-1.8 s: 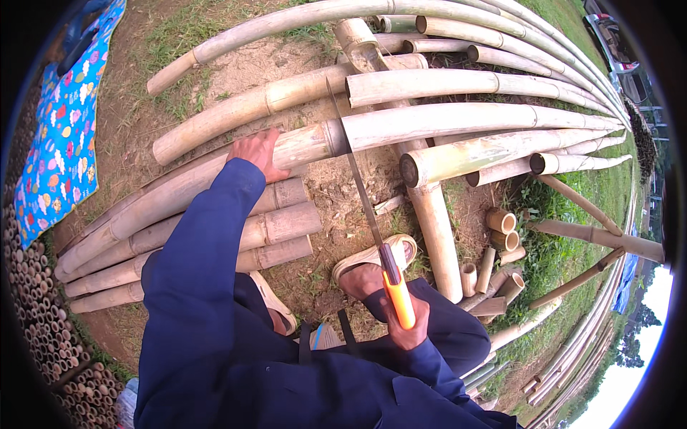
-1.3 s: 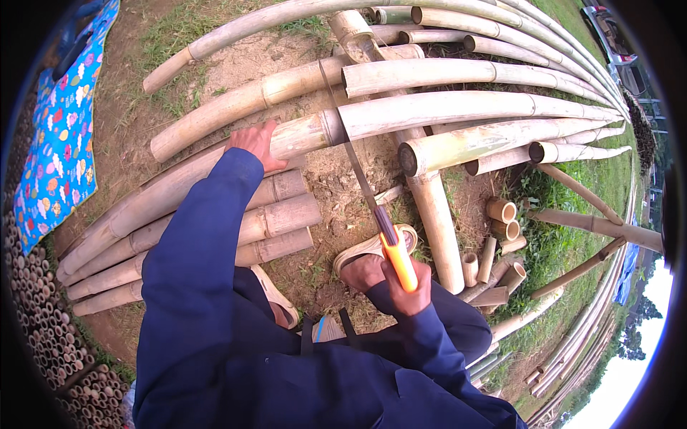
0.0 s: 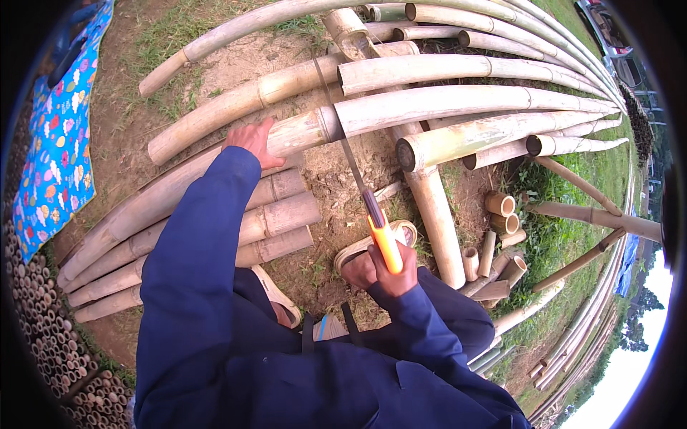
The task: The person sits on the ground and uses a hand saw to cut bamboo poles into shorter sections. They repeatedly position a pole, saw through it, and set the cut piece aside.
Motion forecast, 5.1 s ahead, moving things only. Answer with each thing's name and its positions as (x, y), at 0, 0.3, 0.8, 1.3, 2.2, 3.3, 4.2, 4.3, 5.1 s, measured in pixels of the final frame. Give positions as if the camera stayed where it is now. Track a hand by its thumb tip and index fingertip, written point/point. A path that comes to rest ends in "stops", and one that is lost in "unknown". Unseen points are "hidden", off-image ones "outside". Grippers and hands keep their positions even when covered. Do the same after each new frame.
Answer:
hand saw with orange handle: (361, 182) (371, 226) (371, 219) (358, 182) (356, 171) (362, 198) (349, 174) (355, 169) (359, 165)
thick bamboo section: (189, 177) (186, 183) (188, 178) (187, 177) (186, 178) (182, 185) (184, 185) (187, 185) (164, 188)
long thick pale bamboo pole: (472, 98) (468, 95) (469, 97) (469, 98) (471, 99) (464, 96) (463, 98) (467, 102) (491, 105)
right hand: (375, 255)/(375, 251) (381, 290)/(383, 278) (383, 285)/(384, 274) (376, 257)/(379, 252) (372, 247)/(373, 243) (376, 266)/(377, 257) (360, 244)/(366, 233) (364, 243)/(370, 233) (369, 245)/(374, 237)

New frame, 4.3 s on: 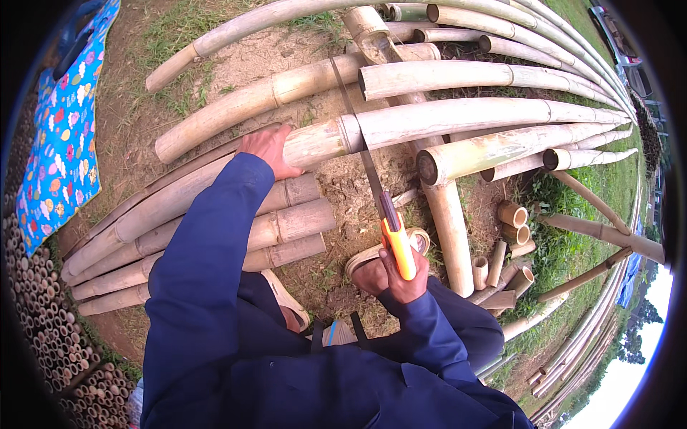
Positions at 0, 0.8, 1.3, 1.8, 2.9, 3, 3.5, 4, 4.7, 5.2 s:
hand saw with orange handle: (372, 177) (381, 188) (382, 207) (408, 255) (460, 270) (459, 265) (420, 194) (375, 192) (357, 203) (360, 223)
thick bamboo section: (195, 188) (152, 260) (185, 205) (209, 204) (135, 239) (140, 230) (178, 184) (166, 199) (178, 192) (174, 198)
long thick pale bamboo pole: (488, 112) (505, 108) (490, 104) (480, 91) (499, 102) (498, 104) (499, 110) stops
left hand: (293, 170)/(283, 136) (284, 173)/(277, 126) (282, 167)/(273, 128) (278, 158)/(272, 121) (296, 146)/(291, 140) (299, 148)/(294, 143) (303, 171)/(284, 137) (299, 174)/(290, 141) (298, 168)/(287, 136) (294, 173)/(286, 138)
right hand: (379, 253)/(386, 243) (386, 258)/(391, 249) (389, 275)/(394, 266) (410, 326)/(413, 319) (467, 404)/(477, 383) (467, 401)/(477, 380) (457, 327)/(460, 327) (408, 287)/(415, 270) (387, 292)/(397, 283) (391, 324)/(399, 316)

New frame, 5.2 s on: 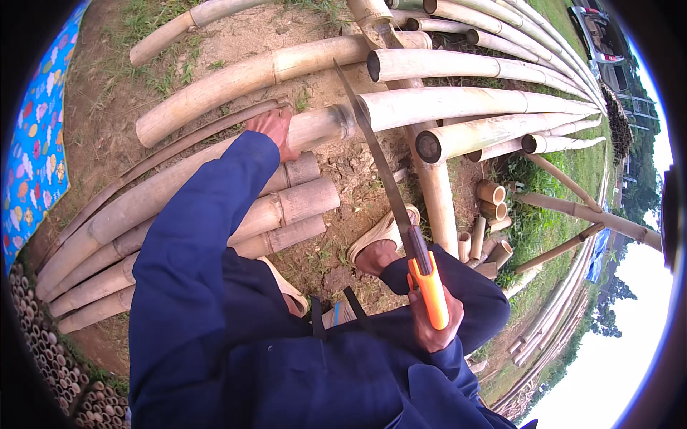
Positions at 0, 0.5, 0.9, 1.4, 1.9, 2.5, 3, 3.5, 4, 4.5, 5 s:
hand saw with orange handle: (394, 198) (580, 246) (506, 269) (469, 239) (470, 221) stops
thick bamboo section: (180, 177) (146, 195) (149, 195) (135, 214) stops
long thick pale bamboo pole: (483, 101) (484, 92) (484, 92) (484, 92) (504, 94) (500, 89) (425, 98) (392, 93) (364, 93) (281, 127) (349, 127)
left hand: (292, 152)/(284, 117) (244, 186)/(232, 151) (256, 180)/(239, 133) (255, 74)/(240, 57) (367, 123)/(385, 75) (357, 118)/(364, 80) (121, 229)/(113, 181) (180, 147)/(165, 106) (237, 162)/(222, 123) (135, 218)/(124, 182) (103, 270)/(92, 245)
right hand: (413, 295)/(420, 287) (543, 324)/(553, 311) (477, 313)/(481, 309) (412, 253)/(423, 248) (415, 270)/(429, 264) (436, 282)/(457, 273) (483, 275)/(507, 266) (498, 264)/(518, 242) (492, 252)/(512, 226) (487, 243)/(501, 214) (389, 162)/(377, 93)

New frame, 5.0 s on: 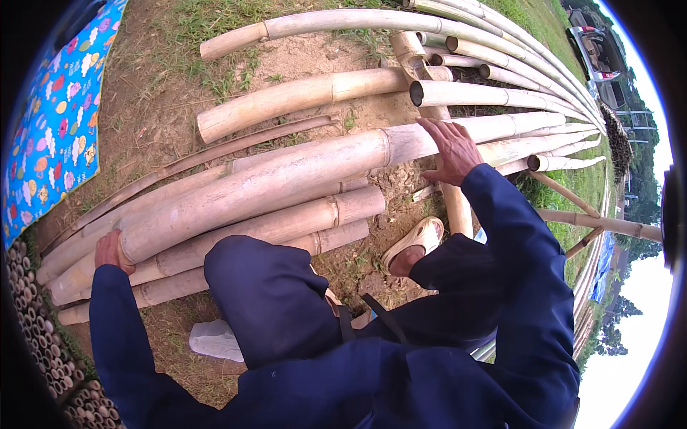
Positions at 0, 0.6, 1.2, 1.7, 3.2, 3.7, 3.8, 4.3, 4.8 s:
long thick pale bamboo pole: (386, 147) (324, 166) (362, 157) (415, 143) (434, 192) (375, 211) (357, 218) (381, 140) (381, 140)
thin split bamboo strip: (177, 167) (177, 167) (177, 167) (177, 167) (177, 167) (177, 167) (169, 169) (162, 169) (142, 183)
left hand: (126, 260)/(119, 232) (123, 269)/(109, 239) (167, 251)/(131, 213) (236, 217)/(231, 177) (202, 252)/(201, 237) (204, 266)/(190, 242) (211, 269)/(183, 241) (189, 246)/(155, 226) (193, 214)/(167, 193)
right hand: (427, 173)/(421, 117) (422, 153)/(404, 123) (323, 184)/(304, 153) (315, 186)/(300, 135) (375, 213)/(359, 191) (332, 134)/(330, 119) (336, 126)/(329, 111) (335, 118)/(326, 115) (432, 162)/(421, 155)

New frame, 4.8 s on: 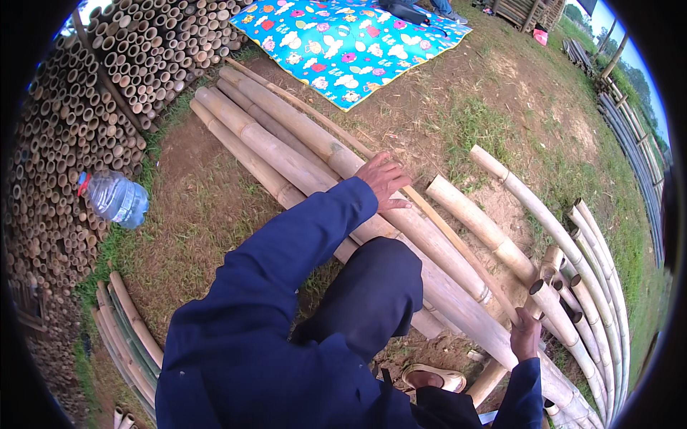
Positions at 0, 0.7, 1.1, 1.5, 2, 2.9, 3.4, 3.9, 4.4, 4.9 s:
hand saw with orange handle: (487, 418) (487, 418) (487, 418) (487, 418) (487, 418) (487, 418) (487, 418) (476, 426) outside outside
thin split bamboo strip: (370, 156) (370, 190) (367, 191) (369, 187) (362, 202) (370, 219) (360, 194) (369, 208) (367, 205) (387, 224)
left hand: (406, 207)/(408, 181) (372, 207)/(366, 183) (368, 210)/(364, 183) (372, 210)/(367, 181) (368, 224)/(364, 199) (431, 310)/(466, 271) (430, 304)/(465, 271) (429, 304)/(462, 271) (429, 304)/(463, 273) (439, 310)/(467, 281)
right hand: (517, 324)/(516, 315) (511, 318)/(509, 309) (513, 319)/(510, 311) (502, 321)/(515, 302) (480, 331)/(490, 312) (521, 382)/(535, 366) (416, 418)/(419, 421) (416, 402)/(418, 404) outside outside

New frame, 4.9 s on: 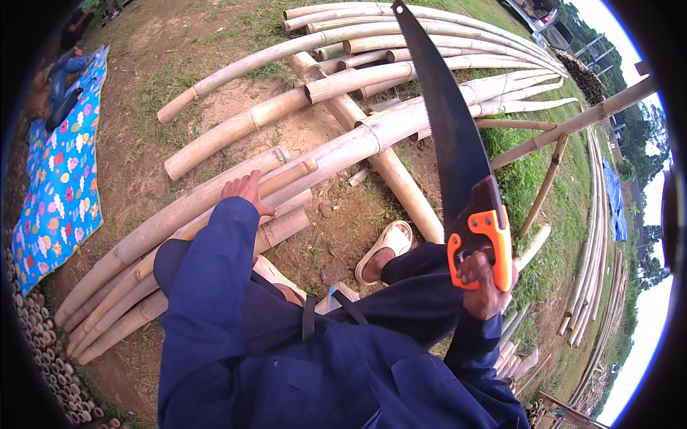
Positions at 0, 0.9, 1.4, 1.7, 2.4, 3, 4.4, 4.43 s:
hand saw with orange handle: (462, 161) (340, 186) (340, 199) (325, 176) (331, 185) (326, 174) stops
long thick pale bamboo pole: (365, 140) (352, 137) (348, 140) (350, 140) (347, 140) (351, 140) (336, 152) (334, 153)
thin split bamboo strip: (199, 226) (199, 230) (201, 233) (198, 233) (200, 232) (199, 230) (115, 282) (115, 282)
left hand: (272, 214)/(256, 175) (265, 217)/(248, 183) (268, 220)/(250, 189) (268, 217)/(251, 187) (268, 217)/(252, 185) (267, 216)/(253, 182) (271, 228)/(238, 185) (270, 228)/(238, 184)
right hand: (481, 254)/(477, 249) (365, 271)/(366, 261) (381, 284)/(380, 279) (351, 243)/(354, 243) (367, 263)/(369, 266) (351, 241)/(360, 249) (359, 243)/(359, 238) (359, 242)/(359, 238)

